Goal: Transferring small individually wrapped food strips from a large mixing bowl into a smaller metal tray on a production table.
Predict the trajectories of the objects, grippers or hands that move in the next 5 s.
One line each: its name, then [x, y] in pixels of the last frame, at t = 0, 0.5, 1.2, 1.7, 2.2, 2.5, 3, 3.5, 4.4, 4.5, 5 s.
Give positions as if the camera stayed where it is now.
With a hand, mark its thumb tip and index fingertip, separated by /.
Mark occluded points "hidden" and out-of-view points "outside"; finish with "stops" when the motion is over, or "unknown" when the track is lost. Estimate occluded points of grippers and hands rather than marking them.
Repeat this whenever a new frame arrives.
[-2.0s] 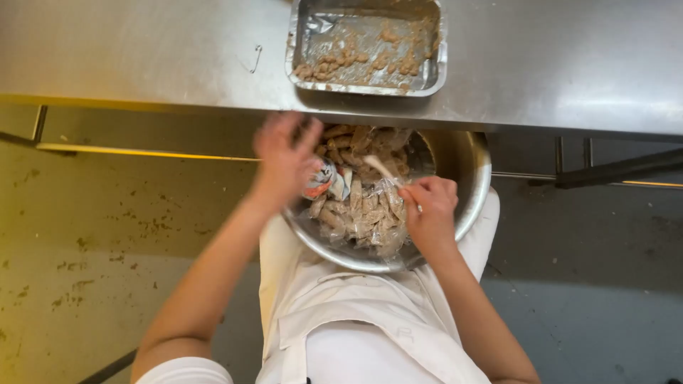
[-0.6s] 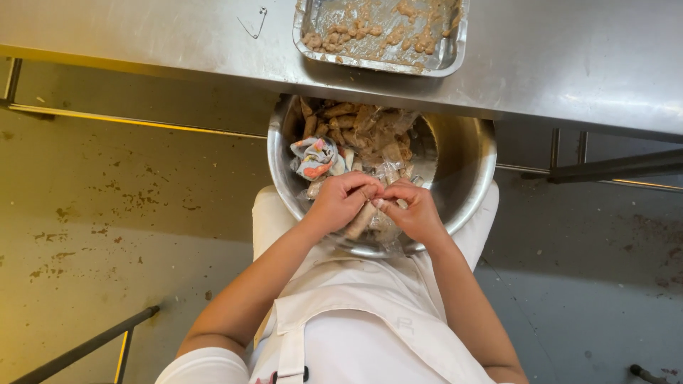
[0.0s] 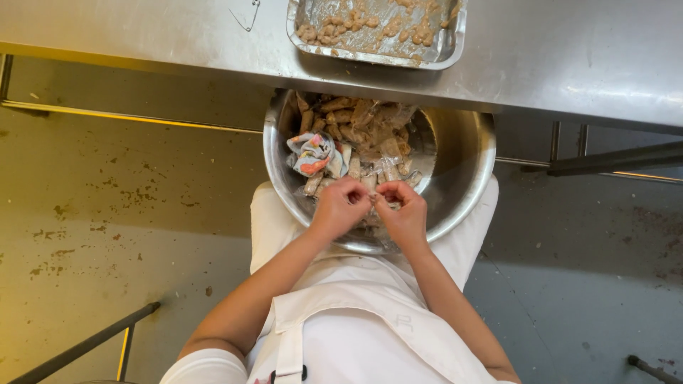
white patterned cloth: [315, 155] [315, 155] [364, 184] [321, 148] stops
plastic-wrapped food strip: [371, 209] [372, 205] [370, 194] [378, 156] [350, 116] [360, 161] [365, 160] hidden hidden hidden hidden
plastic-wrapped food strip: hidden hidden hidden hidden hidden hidden [400, 201] [459, 184] [386, 214] [386, 216] [384, 198]
left hand: [369, 199]/[368, 197] [368, 191]/[372, 191] [370, 169]/[369, 168] [379, 170]/[371, 127] [350, 93]/[368, 108] [341, 156]/[347, 155] [360, 165]/[364, 153] unknown
right hand: [375, 197]/[377, 189] [378, 196]/[372, 190] [373, 177]/[366, 180] [396, 157]/[388, 145] [394, 219]/[393, 217] [401, 224]/[393, 210] [406, 209]/[400, 201] [471, 164]/[455, 171] [396, 189]/[385, 195] [393, 191]/[381, 195] [385, 191]/[380, 196]

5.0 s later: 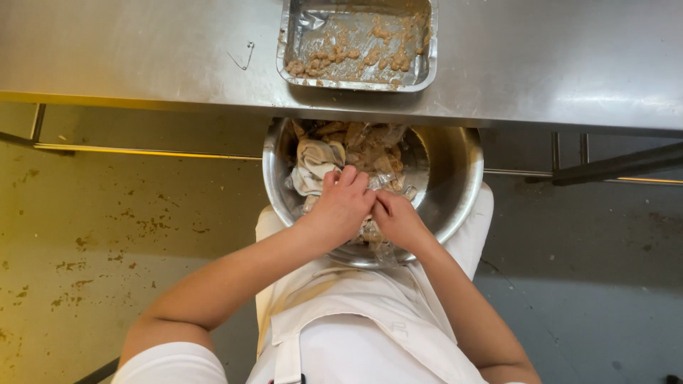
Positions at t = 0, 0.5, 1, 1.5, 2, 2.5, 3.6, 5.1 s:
white patterned cloth: [316, 166] [316, 166] [316, 166] [316, 166] [316, 166] [316, 166] [345, 193] [303, 161]
plastic-wrapped food strip: [375, 211] [444, 211] [351, 175] [363, 217] [355, 224] [361, 220] [354, 215] hidden
left hand: [367, 207]/[364, 198] [317, 77]/[330, 67] [362, 193]/[371, 202] [360, 204]/[359, 195] [349, 214]/[347, 211] [358, 208]/[357, 206] [351, 196]/[345, 196] [389, 171]/[396, 168]
right hand: [376, 204]/[371, 210] [444, 193]/[434, 207] [368, 177]/[364, 179] [368, 203]/[365, 202] [358, 212]/[358, 204] [365, 212]/[360, 208] [357, 202]/[355, 203] [398, 167]/[384, 159]

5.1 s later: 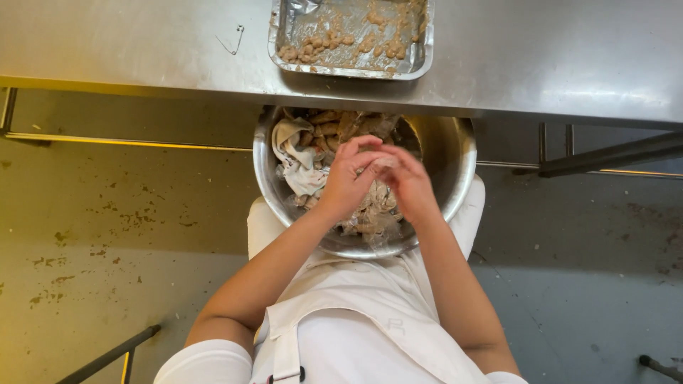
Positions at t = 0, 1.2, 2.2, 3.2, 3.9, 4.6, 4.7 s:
plastic-wrapped food strip: [382, 166] [404, 202] [350, 200] [373, 181] [377, 206] [354, 245] [353, 242]
left hand: [383, 162]/[391, 159] [374, 177]/[372, 173] [349, 175]/[353, 181] [349, 148]/[353, 137] [376, 197]/[383, 191] [351, 229]/[352, 222] [351, 229]/[353, 222]
right hand: [392, 158]/[378, 150] [403, 198]/[399, 203] [354, 196]/[355, 190] [386, 173]/[385, 170] [385, 197]/[386, 191] [359, 226]/[362, 219] [358, 228]/[358, 222]

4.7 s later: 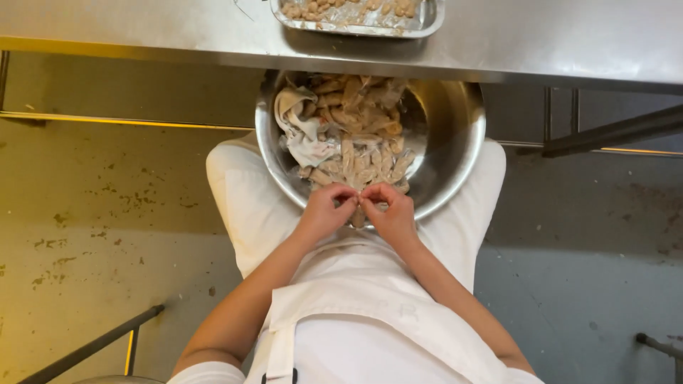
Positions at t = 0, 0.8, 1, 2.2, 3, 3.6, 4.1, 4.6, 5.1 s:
white patterned cloth: [302, 128] [342, 165] [347, 174] [330, 119] stops
plastic-wrapped food strip: [359, 215] [367, 188] [358, 189] hidden hidden hidden hidden hidden hidden
plastic-wrapped food strip: hidden hidden hidden [391, 153] [383, 192] [367, 158] [366, 153] [395, 172] [376, 164]
left hand: [357, 202]/[358, 196] [349, 169]/[346, 159] [341, 164]/[344, 161] [345, 59]/[353, 37] [365, 112]/[374, 128] [368, 141]/[372, 147] [361, 134]/[366, 145] [260, 56]/[250, 28] [379, 144]/[377, 143]
right hand: [364, 201]/[364, 195] [369, 179]/[366, 182] [355, 186]/[351, 186] [390, 153]/[396, 145] [389, 167]/[379, 172] [375, 168]/[365, 170] [372, 158]/[360, 173] [387, 163]/[379, 168] [393, 142]/[390, 140]

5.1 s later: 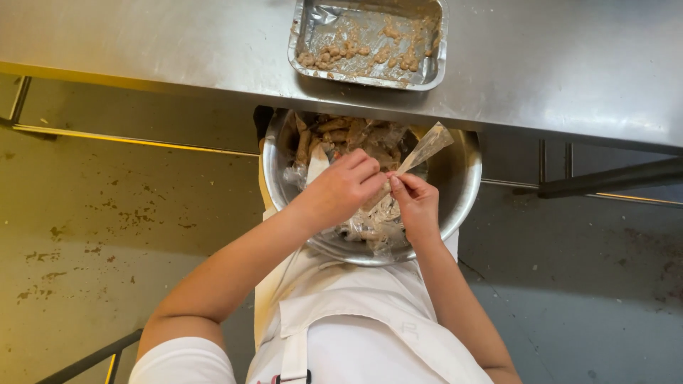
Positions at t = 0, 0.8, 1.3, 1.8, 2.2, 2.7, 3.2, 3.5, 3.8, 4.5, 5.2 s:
white patterned cloth: [318, 165] [318, 165] [318, 165] [318, 165] [318, 165] [318, 165] [318, 165] [318, 165] [351, 185] [322, 163] [331, 162]
plastic-wrapped food strip: [376, 197] [383, 199] [405, 210] [408, 209] [365, 218] [370, 225] [363, 227] [366, 228] [372, 223] [366, 196] hidden
left hand: [380, 181]/[378, 180] [336, 130]/[350, 117] [382, 188]/[378, 186] [388, 194]/[388, 169] [363, 185]/[366, 197] [368, 208]/[370, 206] [361, 220]/[363, 214] [362, 193]/[364, 188] [355, 201]/[354, 187] [357, 188]/[346, 156] [400, 178]/[400, 164]
right hand: [393, 178]/[390, 175] [385, 189]/[381, 195] [404, 207]/[400, 216] [402, 203]/[405, 206] [376, 198]/[375, 197] [375, 210]/[373, 204] [368, 220]/[365, 215] [370, 210]/[363, 210] [374, 202]/[368, 201] [375, 180]/[367, 174] [413, 156]/[406, 156]

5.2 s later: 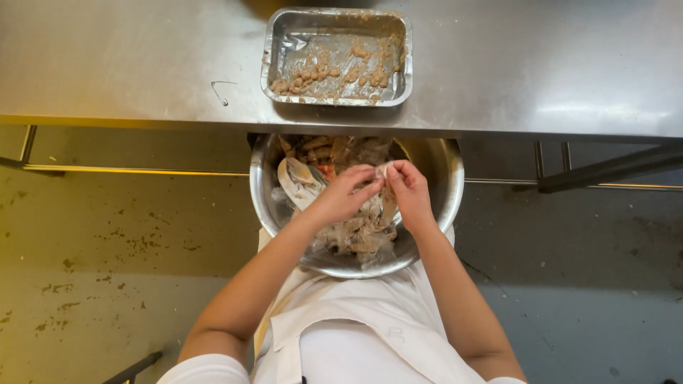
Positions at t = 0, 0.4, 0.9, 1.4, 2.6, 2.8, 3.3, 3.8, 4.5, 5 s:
white patterned cloth: [302, 182] [302, 182] [302, 182] [302, 182] [302, 182] [302, 182] [302, 182] [302, 182] [344, 210] [315, 183]
plastic-wrapped food strip: [388, 197] [383, 192] [360, 237] [364, 221] [349, 199] [350, 231] [358, 229] [358, 232] [367, 222] [346, 210]
left hand: [378, 190]/[378, 175] [383, 183]/[387, 178] [330, 154]/[339, 174] [358, 214]/[361, 204] [350, 205]/[358, 210] [350, 205]/[357, 208] [349, 224]/[350, 220] [351, 222]/[350, 218] [355, 211]/[353, 193] [311, 183]/[312, 166]
right hand: [391, 167]/[384, 167] [392, 173]/[384, 174] [363, 216]/[358, 221] [365, 210]/[357, 219] [363, 190]/[360, 195] [360, 217]/[359, 211] [358, 220]/[356, 213] [362, 224]/[354, 217] [366, 205]/[359, 207] [351, 200]/[342, 200]

